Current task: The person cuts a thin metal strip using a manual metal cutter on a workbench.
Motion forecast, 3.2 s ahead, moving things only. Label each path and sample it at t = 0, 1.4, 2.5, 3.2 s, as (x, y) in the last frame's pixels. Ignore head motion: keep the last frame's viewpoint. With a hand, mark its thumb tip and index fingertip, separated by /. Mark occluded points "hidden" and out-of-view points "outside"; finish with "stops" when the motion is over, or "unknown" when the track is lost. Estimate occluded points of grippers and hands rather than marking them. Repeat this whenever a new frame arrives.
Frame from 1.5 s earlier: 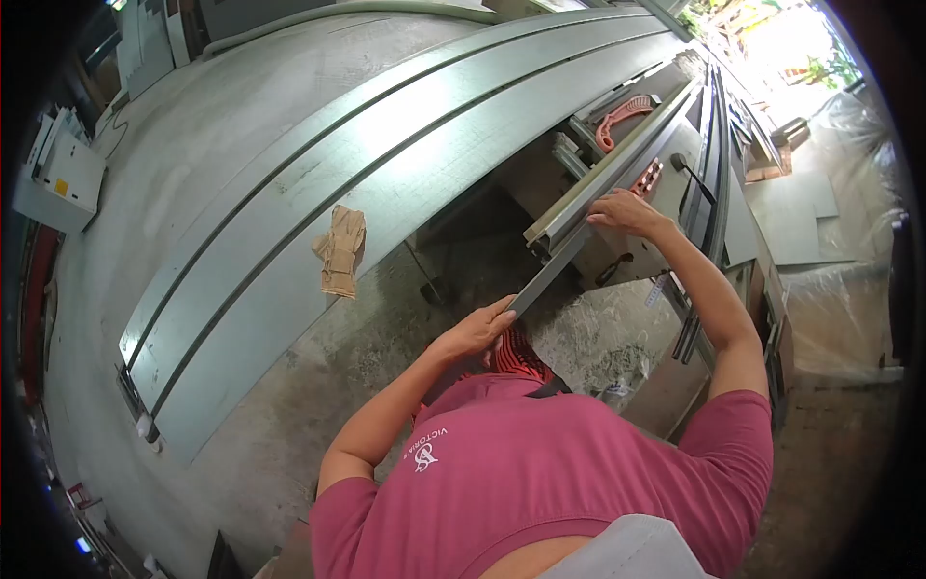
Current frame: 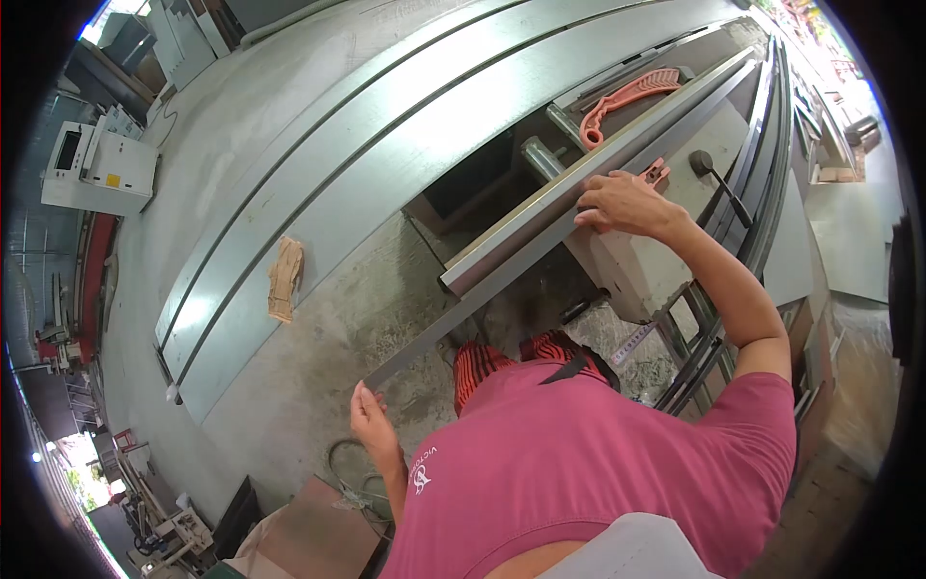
long thin gray strip: (557, 232) (662, 151) (698, 132) (735, 112)
left hand: (362, 389)/(362, 381) (565, 209)/(563, 223) (629, 151)/(640, 182) (530, 201)/(549, 212)
right hand: (584, 236)/(582, 210) (690, 109)/(701, 111) (677, 150)/(675, 134) (717, 140)/(713, 127)

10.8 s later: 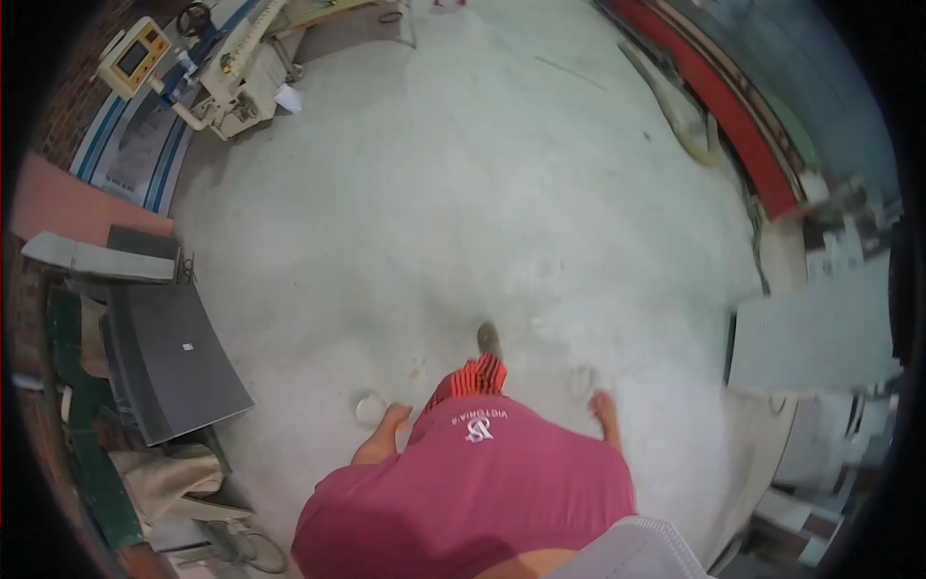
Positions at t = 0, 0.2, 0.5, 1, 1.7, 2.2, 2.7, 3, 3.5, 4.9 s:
left hand: (414, 402)/(406, 403) (440, 323)/(437, 327) (504, 169)/(500, 178) (470, 138)/(473, 146) (448, 18)/(448, 24) (444, 24)/(443, 29) outside outside outside outside
right hand: (593, 393)/(590, 394) (594, 351)/(591, 349) (605, 270)/(602, 273) (595, 105)/(596, 113) (534, 42)/(536, 48) outside/(500, 1) outside outside outside outside

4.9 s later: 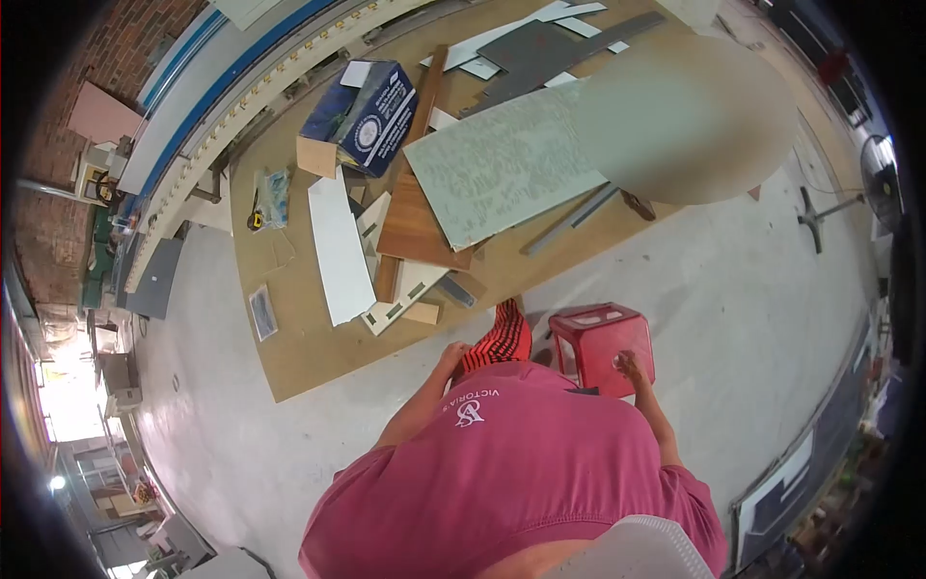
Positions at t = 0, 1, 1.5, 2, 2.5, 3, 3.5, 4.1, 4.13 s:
pale green patterned panel: (543, 149) (543, 149) (543, 149) (592, 134) (591, 140) (589, 140) (591, 138) (598, 136) (599, 134)
left hand: (469, 344)/(468, 350) (527, 246)/(527, 264) (562, 191)/(560, 207) (534, 184)/(546, 200) (531, 190)/(545, 202) (531, 193)/(543, 207) (532, 192)/(540, 206) stops
right hand: (617, 351)/(615, 350) (655, 269)/(653, 274) (695, 171)/(689, 178) (685, 142)/(682, 147) stops

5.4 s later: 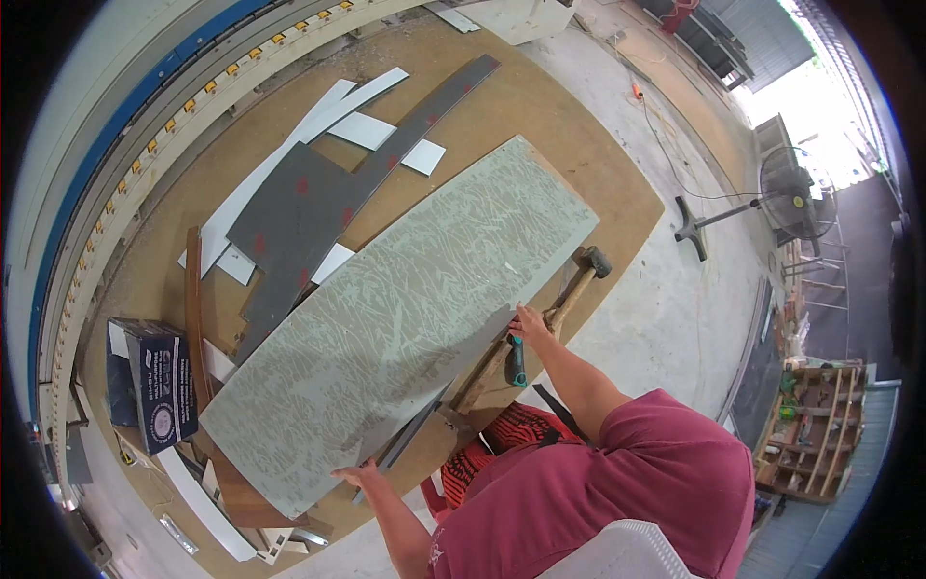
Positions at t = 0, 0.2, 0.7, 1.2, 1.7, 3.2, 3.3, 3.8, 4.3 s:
pale green patterned panel: (398, 318) (398, 319) (397, 320) (399, 319) (396, 320) (394, 308) (391, 312) (382, 317) (377, 309)
right hand: (518, 302)/(514, 309) (517, 303)/(515, 309) (514, 306)/(512, 311) (516, 306)/(513, 311) (514, 301)/(512, 309) (520, 266)/(511, 280) (518, 264)/(509, 279) (512, 259)/(505, 272) (505, 254)/(500, 266)

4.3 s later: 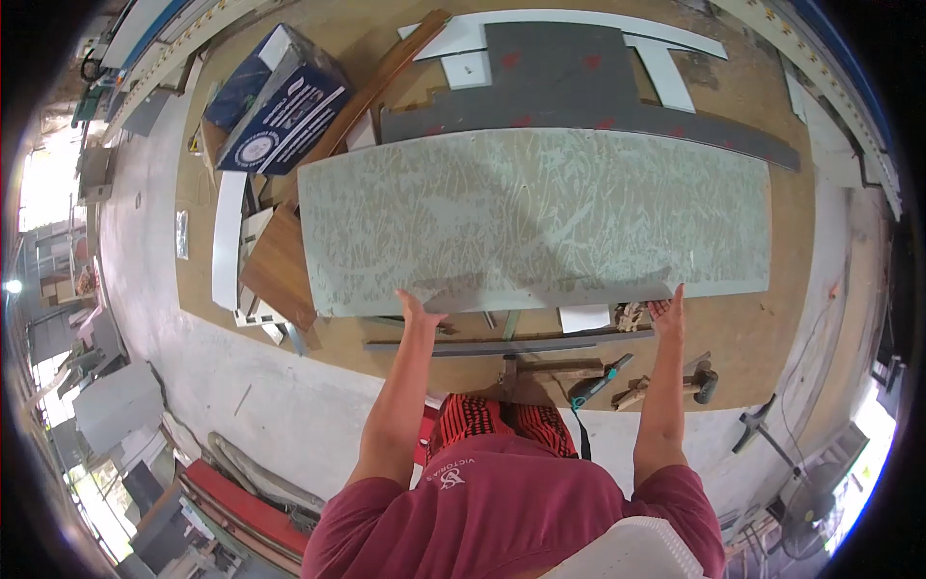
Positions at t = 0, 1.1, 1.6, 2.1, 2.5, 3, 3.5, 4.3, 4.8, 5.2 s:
red plastic stool: (427, 433) (427, 433) (427, 433) (427, 433) (427, 433) (427, 433) (457, 440) (485, 427) (486, 411) (487, 428)
left hand: (395, 286)/(412, 293) (468, 389)/(465, 389) (467, 423)/(463, 420) (430, 457)/(426, 456) (459, 464)/(450, 464) (469, 461)/(457, 466) (435, 392)/(422, 384) (438, 369)/(428, 358) (435, 351)/(425, 339) (437, 361)/(420, 349)
right hand: (682, 284)/(664, 288) (581, 382)/(583, 376) (546, 443)/(551, 437) (531, 460)/(533, 458) (558, 502)/(557, 497) (532, 454)/(533, 448) (449, 430)/(454, 412) (503, 431)/(507, 408) (503, 437)/(499, 410) (506, 426)/(509, 410)

